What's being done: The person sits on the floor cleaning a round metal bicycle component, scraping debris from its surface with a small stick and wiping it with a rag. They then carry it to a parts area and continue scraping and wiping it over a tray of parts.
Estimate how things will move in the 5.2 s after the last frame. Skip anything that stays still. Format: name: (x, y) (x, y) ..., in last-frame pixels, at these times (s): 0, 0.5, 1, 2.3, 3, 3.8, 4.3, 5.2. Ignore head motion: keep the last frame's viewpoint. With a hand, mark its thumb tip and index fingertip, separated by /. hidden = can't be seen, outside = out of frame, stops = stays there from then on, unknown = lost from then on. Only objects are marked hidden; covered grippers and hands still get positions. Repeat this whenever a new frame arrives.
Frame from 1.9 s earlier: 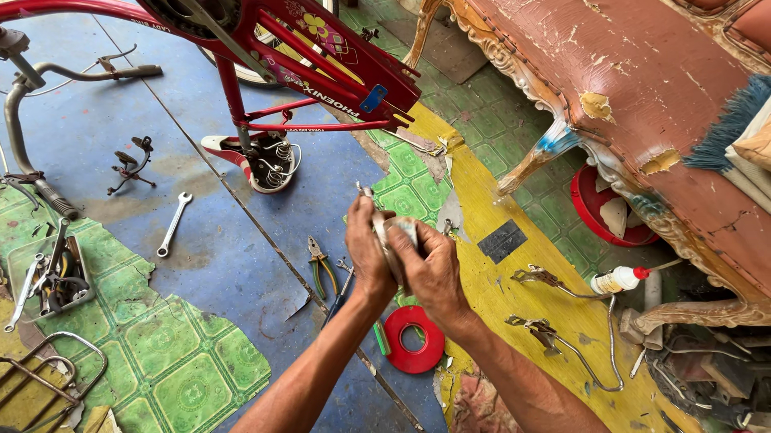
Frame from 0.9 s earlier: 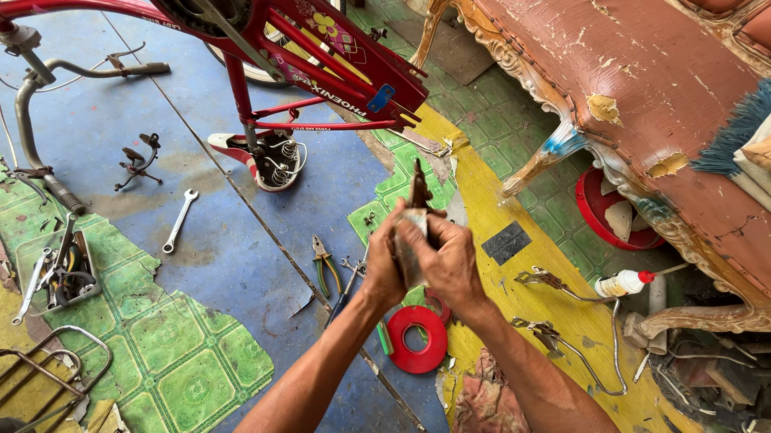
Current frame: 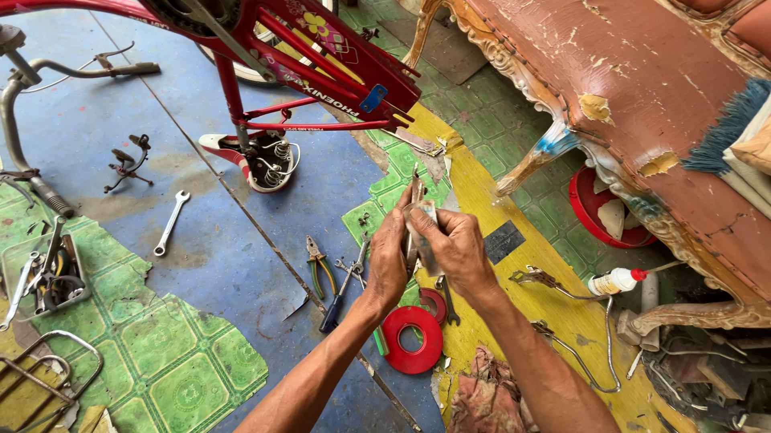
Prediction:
round metal band brake housing: (413, 229) (422, 224) (434, 218) (417, 242) (418, 257) stops
small folded piece of sandpaper: (423, 216) (431, 205) (468, 192) (436, 213) (441, 194) (430, 201) (433, 199) (468, 182)
left hand: (395, 207)/(410, 183) (446, 238)/(420, 188) (464, 255)/(422, 182) (441, 254)/(440, 208) (402, 208)/(446, 227) (397, 214)/(431, 219) (409, 218)/(437, 225) (400, 216)/(449, 211)
right hand: (413, 213)/(410, 235) (426, 208)/(431, 195) (459, 191)/(451, 201) (431, 217)/(440, 198) (436, 201)/(449, 210) (424, 200)/(444, 195) (425, 203)/(440, 183) (473, 180)/(456, 187)

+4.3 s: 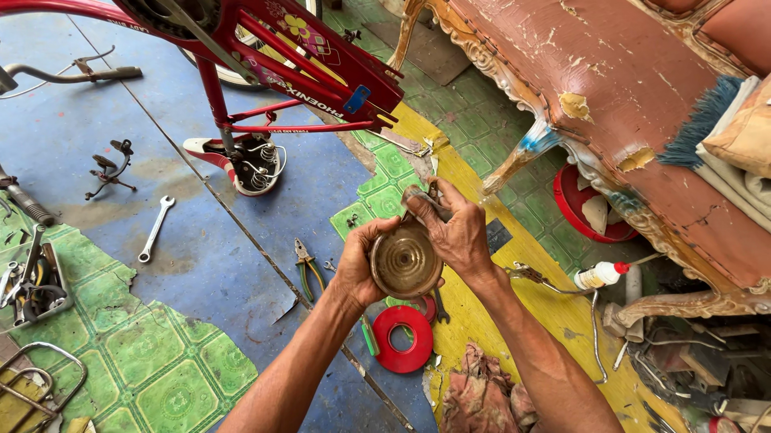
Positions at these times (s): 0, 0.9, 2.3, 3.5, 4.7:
round metal band brake housing: (406, 257) (405, 254) (420, 265) (421, 267) (411, 259)
small folded piece of sandpaper: (418, 198) (451, 181) (443, 194) (430, 221) (432, 209)
left hand: (394, 218)/(423, 224) (385, 216)/(434, 210) (400, 225)/(432, 215) (417, 241)/(423, 226) (389, 210)/(419, 199)
right hand: (410, 203)/(425, 183) (456, 179)/(441, 186) (442, 191)/(444, 197) (417, 222)/(431, 218) (423, 202)/(432, 202)

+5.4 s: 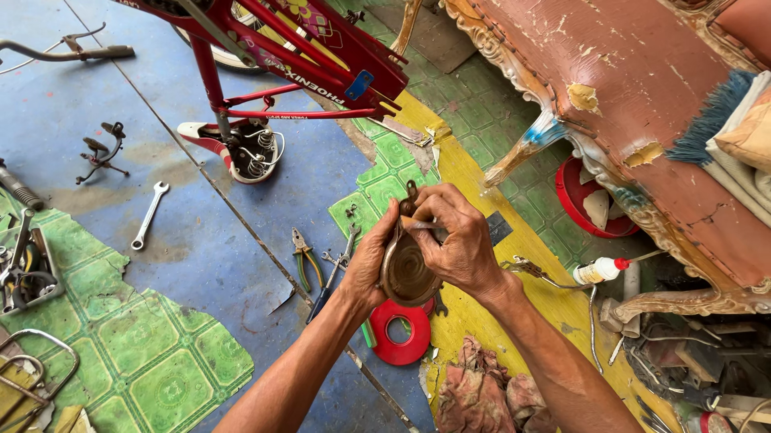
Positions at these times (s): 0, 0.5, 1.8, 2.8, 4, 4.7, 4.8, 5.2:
round metal band brake housing: (408, 261) (409, 265) (414, 273) stops
small folded piece of sandpaper: (420, 225) (418, 228) (431, 212) (453, 227) (445, 237) (438, 217) (442, 225) (449, 226)
left hand: (391, 199)/(424, 206) (389, 205)/(419, 213) (393, 211)/(429, 227) (396, 212)/(436, 214) (398, 209)/(432, 219) (411, 220)/(437, 219) (414, 224)/(437, 220) (424, 235)/(442, 244)
right hand: (404, 226)/(416, 217) (408, 226)/(416, 223) (430, 205)/(434, 202) (456, 226)/(441, 197) (448, 235)/(437, 199) (447, 209)/(451, 209) (442, 221)/(450, 217) (453, 216)/(457, 214)

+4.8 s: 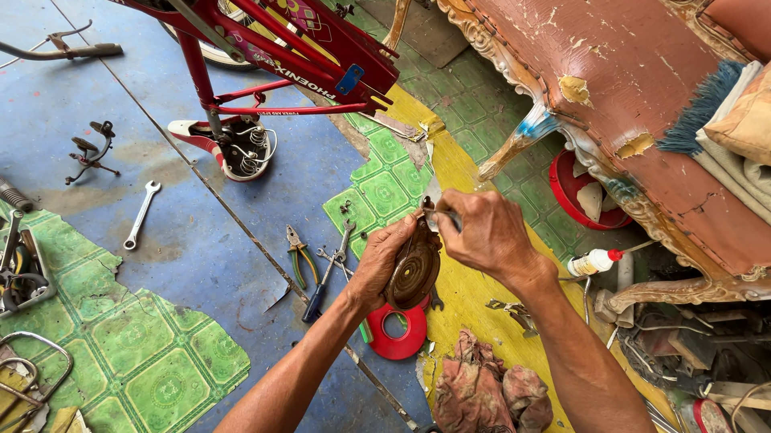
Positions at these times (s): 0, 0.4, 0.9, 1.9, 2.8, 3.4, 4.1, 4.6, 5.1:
round metal band brake housing: (413, 267) (415, 267) (411, 275) (407, 270) (404, 281) (397, 279) (366, 253) (387, 274) (391, 278)
small folded piece of sandpaper: (436, 219) (443, 220) (451, 240) (438, 229) (437, 215) (427, 237) (423, 224) (430, 233) (442, 227)
left hand: (408, 219)/(431, 214) (418, 229)/(436, 238) (410, 232)/(431, 230) (415, 236)/(428, 224) (409, 232)/(426, 244) (400, 229)/(416, 240) (377, 199)/(392, 214) (390, 211)/(416, 227) (387, 211)/(423, 224)
right hand: (436, 215)/(444, 211) (446, 210)/(451, 207) (451, 237)/(450, 233) (438, 223)/(440, 218) (441, 203)/(449, 210) (425, 226)/(431, 225) (420, 217)/(428, 215) (427, 231)/(427, 229) (440, 224)/(446, 214)

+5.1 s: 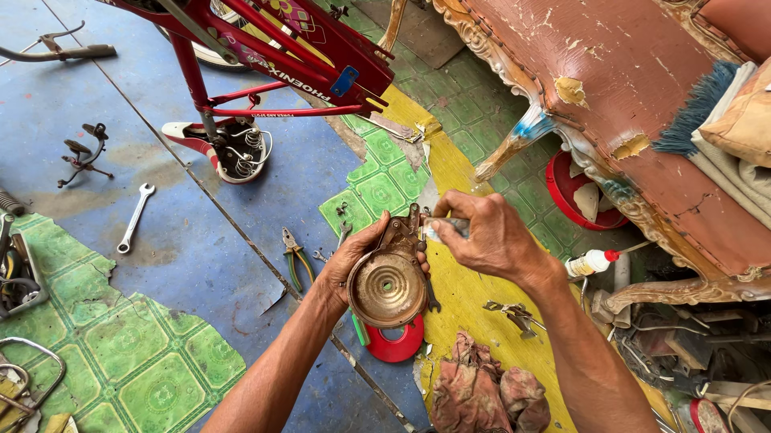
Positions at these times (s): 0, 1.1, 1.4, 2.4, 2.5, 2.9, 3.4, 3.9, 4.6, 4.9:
round metal band brake housing: (388, 280) (390, 281) (390, 272) (390, 246) (393, 247) (393, 245) (380, 238) (384, 240) (405, 247) (421, 250)
small folded piece of sandpaper: (438, 229) (435, 230) (436, 218) (394, 217) (391, 217) (394, 212) (389, 235) (403, 225) (422, 211) (457, 226)
left hand: (383, 213)/(420, 226) (383, 211)/(420, 226) (380, 206)/(422, 214) (362, 194)/(398, 188) (362, 194)/(398, 187) (357, 195)/(393, 187) (349, 192)/(386, 182) (355, 191)/(393, 181) (370, 188)/(414, 181) (387, 190)/(434, 182)
right hand: (436, 225)/(442, 215) (434, 227)/(426, 201) (442, 214)/(438, 199) (394, 236)/(393, 210) (396, 229)/(393, 210) (400, 218)/(397, 207) (392, 240)/(381, 229) (390, 245)/(379, 238) (437, 214)/(425, 199) (458, 248)/(470, 216)

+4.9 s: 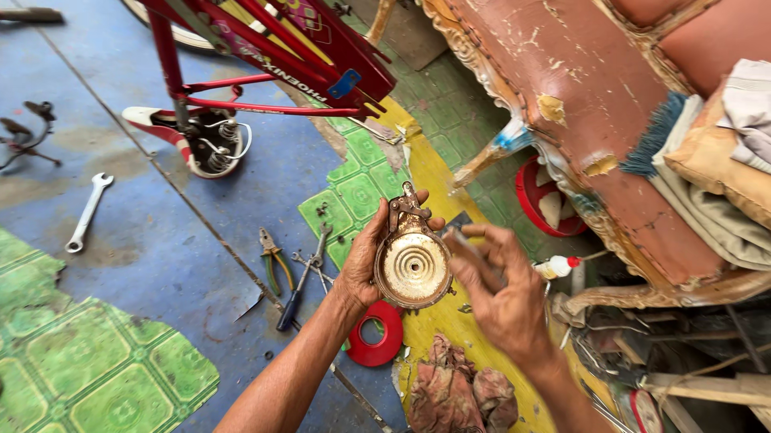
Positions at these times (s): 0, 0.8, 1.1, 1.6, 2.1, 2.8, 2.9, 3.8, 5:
round metal band brake housing: (413, 259) (421, 258) (425, 261) (424, 269) (427, 270) (421, 281) (424, 276) (405, 265) (361, 229)
small folded piece of sandpaper: (457, 239) (415, 288) (446, 258) (435, 250) (440, 243) (429, 253) (435, 248) hidden hidden
left hand: (382, 197)/(428, 192) (401, 204)/(440, 203) (405, 205)/(445, 204) (414, 215)/(447, 215) (414, 217)/(446, 216) (412, 229)/(440, 229) (411, 228)/(439, 228) (398, 221)/(427, 222) (347, 188)/(380, 186)
right hand: (457, 261)/(469, 230) (419, 307)/(405, 287) (452, 279)/(443, 256) (439, 273)/(431, 253) (442, 267)/(435, 248) (438, 274)/(427, 254) (441, 274)/(431, 249) (427, 282)/(411, 262) (375, 243)/(362, 230)

